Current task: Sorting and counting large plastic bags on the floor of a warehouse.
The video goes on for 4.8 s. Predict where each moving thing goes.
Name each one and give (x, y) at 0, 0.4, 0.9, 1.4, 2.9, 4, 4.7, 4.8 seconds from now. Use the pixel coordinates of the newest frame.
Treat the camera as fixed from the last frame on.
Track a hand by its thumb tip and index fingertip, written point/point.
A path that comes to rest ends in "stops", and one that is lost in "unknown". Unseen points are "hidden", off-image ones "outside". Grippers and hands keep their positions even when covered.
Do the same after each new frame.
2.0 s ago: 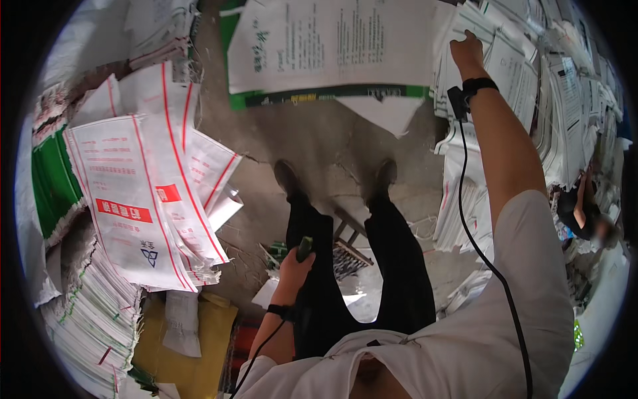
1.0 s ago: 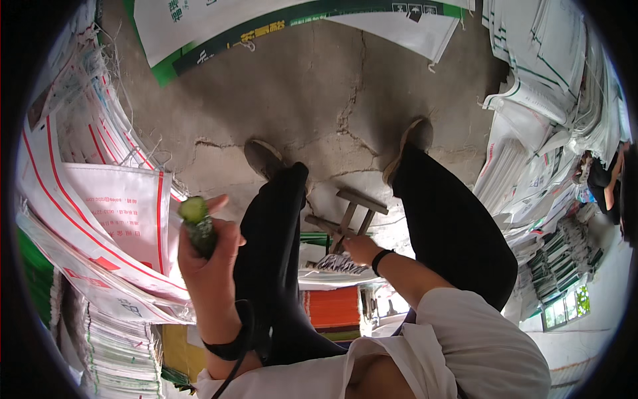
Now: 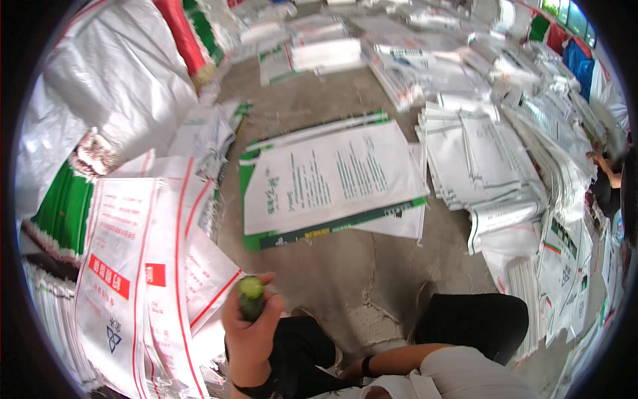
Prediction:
partly eaten cucumber: (251, 298) (240, 322) (198, 330) (226, 231) (245, 258) (288, 274) (288, 261) (289, 259)
white bag with green text: (329, 178) (329, 178) (329, 178) (329, 178) (335, 174) (340, 254) (347, 251) (351, 251)
left hand: (277, 298)/(266, 278) (271, 334)/(263, 308) (224, 344)/(203, 317) (271, 256)/(269, 227) (271, 260)/(262, 241) (291, 286)/(284, 269) (297, 269)/(288, 251) (298, 268)/(288, 249)
right hand: (343, 380)/(339, 376) (346, 365)/(343, 360) (362, 318)/(363, 309) (377, 278)/(378, 277) (358, 203)/(357, 207) (367, 304)/(364, 307) (387, 286)/(384, 287) (388, 286)/(385, 287)

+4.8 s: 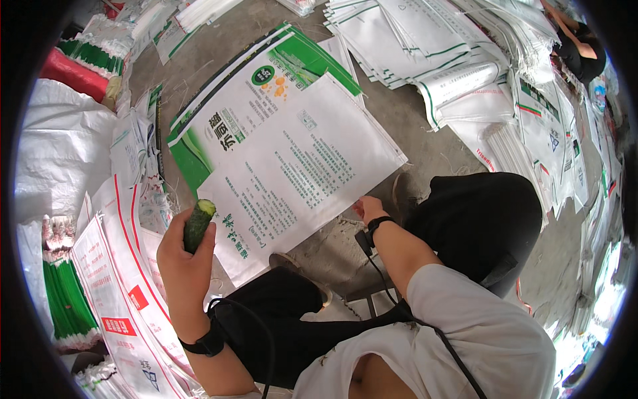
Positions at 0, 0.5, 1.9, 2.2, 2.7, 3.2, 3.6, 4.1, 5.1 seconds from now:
partly eaten cucumber: (198, 225) (196, 231) (207, 221) (205, 230) (191, 238) (195, 239) (221, 251) (239, 253) (235, 260)
white bag with green text: (299, 178) (294, 179) (310, 206) (313, 201) (311, 211) stops
left hand: (210, 230)/(194, 215) (208, 232)/(193, 219) (212, 229)/(200, 216) (208, 240)/(194, 224) (201, 245)/(186, 229) (206, 249)/(191, 235) (228, 262)/(218, 239) (242, 266)/(237, 239) (242, 273)/(233, 244)
right hand: (359, 197)/(355, 199) (353, 192)/(351, 195) (382, 242)/(387, 238) (383, 232)/(385, 229) (345, 206)/(347, 200) (299, 167)/(305, 159) (323, 158)/(324, 153) (324, 180)/(322, 168) (330, 181)/(324, 165)

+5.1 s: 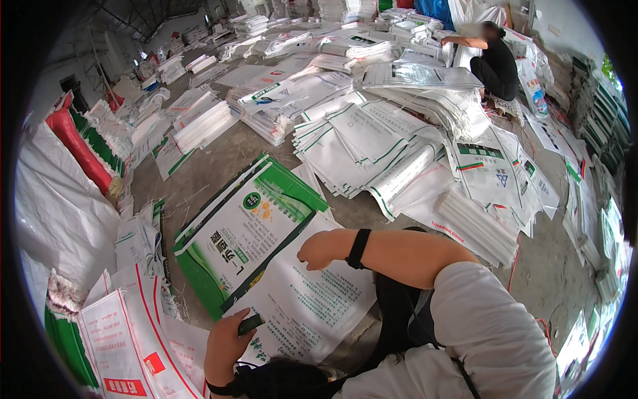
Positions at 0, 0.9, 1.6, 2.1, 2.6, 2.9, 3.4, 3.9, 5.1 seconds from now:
partly eaten cucumber: (249, 324) hidden (240, 312) outside outside outside outside (155, 382) outside
right hand: (312, 269)/(307, 260) (316, 266)/(311, 259) (320, 261)/(315, 253) (317, 253)/(311, 246) stops

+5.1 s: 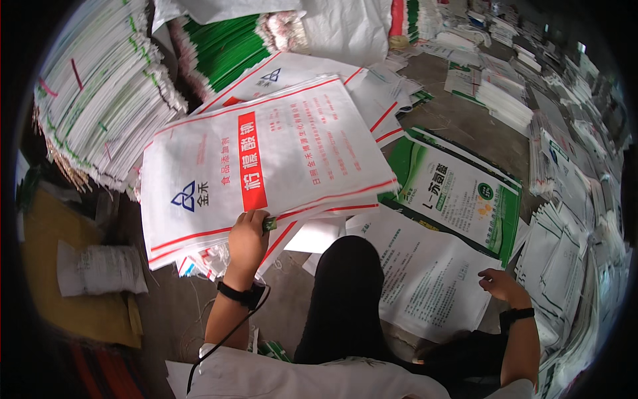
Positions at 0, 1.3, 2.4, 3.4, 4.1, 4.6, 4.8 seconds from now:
partly eaten cucumber: (268, 224) (157, 240) (163, 260) (178, 250) (185, 295) (171, 275) (166, 281)
thin bunch of red-printed white bags: (254, 162) (216, 160) (156, 188) (143, 197) (128, 201) (201, 177) (207, 193)
left hand: (266, 225)/(265, 217) (167, 234)/(168, 237) (167, 248)/(168, 251) (188, 237)/(188, 237) (189, 282)/(178, 267) (169, 262)/(167, 255) (164, 268)/(160, 259)
right hand: (484, 284)/(484, 276) (292, 216)/(286, 209) (223, 211)/(224, 191) (213, 228)/(221, 233) (220, 267)/(203, 245) (273, 224)/(268, 207) (350, 166)/(363, 148)

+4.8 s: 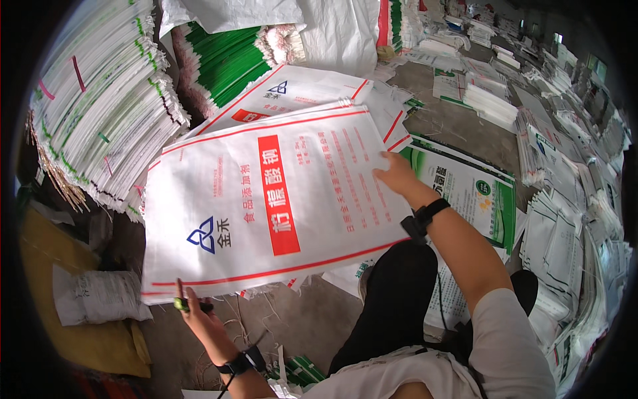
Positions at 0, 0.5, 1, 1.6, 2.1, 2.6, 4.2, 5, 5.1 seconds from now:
partly eaten cucumber: (190, 304) (208, 309) (220, 254) (398, 218) (369, 229) (368, 236) (400, 282) (349, 289) (343, 291)
thin bunch of red-printed white bags: (276, 197) (270, 197) (317, 178) (471, 220) (476, 242) (461, 231) stops
left hand: (188, 291)/(181, 281) (206, 297)/(200, 286) (229, 241)/(220, 228) (414, 224)/(417, 208) (383, 218)/(379, 213) (384, 225)/(383, 220) (396, 280)/(402, 262) (357, 282)/(359, 269) (355, 283)/(355, 273)
right hand: (373, 172)/(381, 155) (372, 188)/(373, 183) (408, 195)/(409, 185) (445, 273)/(447, 272) (437, 286)/(435, 288) (410, 305)/(412, 306) (442, 296)/(439, 299) (443, 309)/(440, 310) (445, 309)/(443, 310)

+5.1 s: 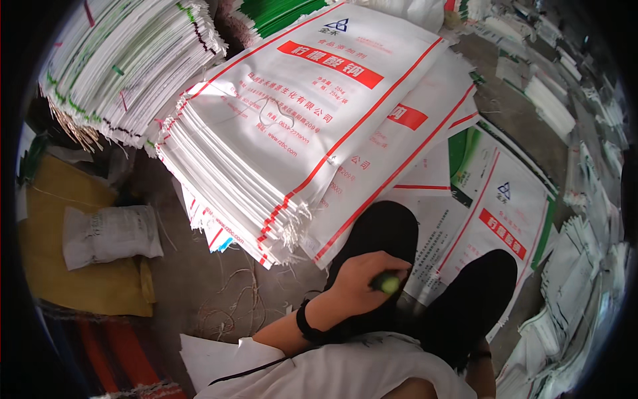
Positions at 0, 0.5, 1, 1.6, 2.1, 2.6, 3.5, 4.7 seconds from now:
partly eaten cucumber: (386, 283) (370, 279) (283, 158) (309, 178) (262, 284) (239, 280) (199, 279) outside
thick stack of red-printed white bags: (304, 95) (304, 95) (297, 88) (300, 97) (292, 115) (299, 110) (303, 133) (253, 397)
left hand: (402, 276)/(406, 266) (384, 274)/(385, 263) (307, 138)/(305, 133) (335, 182)/(330, 168) (277, 282)/(272, 271) (249, 269)/(249, 258) (205, 269)/(217, 251) outside
right hand: (465, 306)/(463, 306) (476, 302)/(473, 300) (522, 231)/(515, 227) (564, 205)/(519, 229) (353, 154)/(347, 149) (329, 150)/(332, 152) (358, 164)/(348, 168) (265, 395)/(263, 394)

